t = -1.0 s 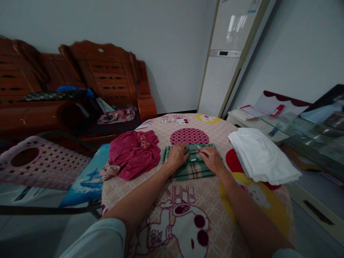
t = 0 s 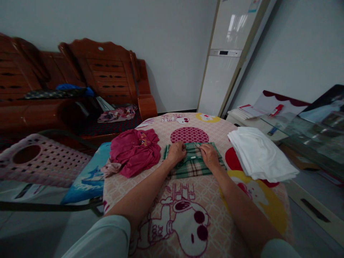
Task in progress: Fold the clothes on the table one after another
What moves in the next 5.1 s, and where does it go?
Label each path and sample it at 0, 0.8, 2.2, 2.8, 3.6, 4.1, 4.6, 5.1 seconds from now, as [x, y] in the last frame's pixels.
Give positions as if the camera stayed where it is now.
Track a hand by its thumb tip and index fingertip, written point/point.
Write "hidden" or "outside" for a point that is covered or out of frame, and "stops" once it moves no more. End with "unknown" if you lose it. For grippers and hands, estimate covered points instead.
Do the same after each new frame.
left hand: [184, 150]/[184, 149] [192, 154]/[193, 149] [196, 159]/[195, 148] [195, 159]/[195, 147] [190, 149]/[191, 143] [171, 144]/[170, 145] [172, 145]/[169, 144] [173, 148]/[170, 148]
right hand: [202, 150]/[197, 150] [197, 154]/[194, 150] [198, 155]/[194, 149] [197, 155]/[194, 148] [196, 155]/[194, 148] [216, 147]/[215, 145] [211, 150]/[213, 150] [211, 149]/[213, 144]

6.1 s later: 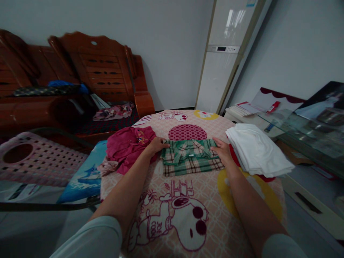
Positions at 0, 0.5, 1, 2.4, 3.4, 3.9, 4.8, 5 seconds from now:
green plaid shirt: [191, 157] [192, 157] [191, 156] [192, 161] [192, 158] [210, 147] [259, 148] [259, 148]
left hand: [172, 146]/[167, 147] [172, 147]/[171, 144] [172, 148]/[172, 144] [168, 154]/[171, 151] [169, 146]/[165, 148] [193, 125]/[191, 125] [218, 139]/[222, 134] [190, 140]/[193, 136]
right hand: [210, 146]/[211, 138] [212, 146]/[215, 135] [209, 145]/[211, 136] [216, 150]/[217, 148] [212, 148]/[211, 145] [235, 147]/[237, 146] [282, 154]/[275, 158] [225, 141]/[223, 144]

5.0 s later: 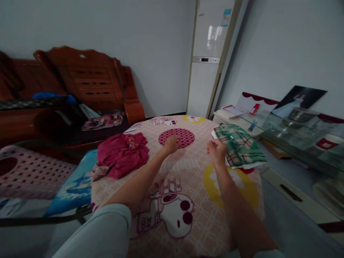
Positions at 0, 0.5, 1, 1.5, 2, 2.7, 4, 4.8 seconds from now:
magenta shirt: [123, 153] [119, 154] [136, 154] [147, 154] [160, 153] [162, 148] [182, 153] [175, 154]
left hand: [179, 143]/[181, 139] [139, 144]/[136, 139] [184, 152]/[189, 150] [184, 155]/[189, 151] [176, 152]/[180, 146] [161, 139]/[162, 136] [166, 154]/[174, 147] [160, 154]/[165, 149]
right hand: [208, 141]/[207, 144] [190, 148]/[190, 150] [186, 145]/[186, 151] [196, 142]/[196, 145] [202, 140]/[204, 137] [178, 155]/[174, 155] [210, 142]/[209, 144] [194, 154]/[195, 153]

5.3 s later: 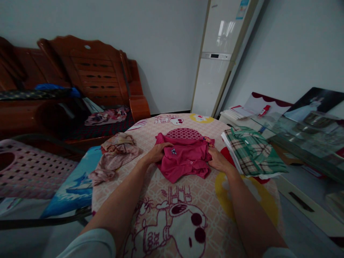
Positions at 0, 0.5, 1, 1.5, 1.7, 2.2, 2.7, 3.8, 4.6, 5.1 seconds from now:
magenta shirt: [184, 158] [183, 158] [183, 157] [183, 170] [182, 189] [183, 190] [185, 158] [184, 158] [183, 157] [182, 156]
left hand: [171, 155]/[174, 148] [166, 160]/[174, 148] [171, 152]/[172, 149] [168, 159]/[172, 156] [168, 171]/[172, 167] [169, 169]/[173, 167] [161, 143]/[162, 141] [166, 143]/[161, 130] [160, 137]/[158, 138] [157, 136]/[157, 135]
right hand: [208, 161]/[201, 154] [209, 156]/[203, 152] [209, 156]/[204, 153] [215, 158]/[212, 156] [214, 167]/[209, 163] [207, 167]/[201, 164] [212, 151]/[210, 149] [209, 150]/[209, 149] [196, 152]/[198, 153] [198, 139]/[197, 142]

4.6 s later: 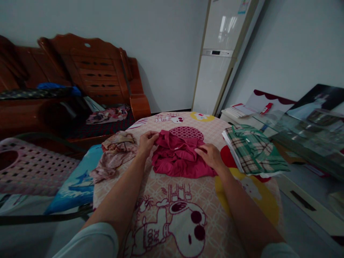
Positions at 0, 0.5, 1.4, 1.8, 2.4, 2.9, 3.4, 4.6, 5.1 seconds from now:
magenta shirt: [183, 156] [182, 154] [184, 151] [185, 151] [185, 150] [186, 148] [186, 148] [191, 146] [190, 145]
left hand: [160, 135]/[159, 136] [158, 134]/[157, 133] [164, 145]/[162, 147] [157, 141]/[158, 143] [147, 134]/[147, 135] [156, 135]/[154, 126] [155, 138]/[150, 134] [160, 141]/[158, 139] [145, 135]/[145, 136]
right hand: [197, 150]/[199, 152] [198, 137]/[197, 141] [202, 148]/[201, 148] [212, 141]/[210, 144] [215, 139]/[214, 141] [226, 137]/[227, 136] [216, 139]/[219, 134] [236, 138]/[235, 137] [241, 138]/[239, 136]

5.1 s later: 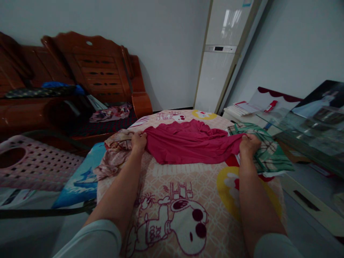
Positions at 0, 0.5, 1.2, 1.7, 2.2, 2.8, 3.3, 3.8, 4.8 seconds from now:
magenta shirt: [191, 143] [188, 143] [187, 143] [186, 158] [187, 159] [187, 162] [186, 161] [185, 159] [186, 157]
left hand: [147, 133]/[147, 134] [155, 140]/[153, 142] [154, 143]/[153, 144] [153, 146]/[149, 148] [157, 134]/[153, 130] [159, 131]/[157, 129] [156, 130]/[155, 129] [154, 133]/[153, 127] [151, 176]/[140, 178]
right hand: [244, 137]/[242, 134] [215, 138]/[213, 140] [201, 158]/[197, 158] [202, 183]/[202, 187] [203, 129]/[199, 129] unknown

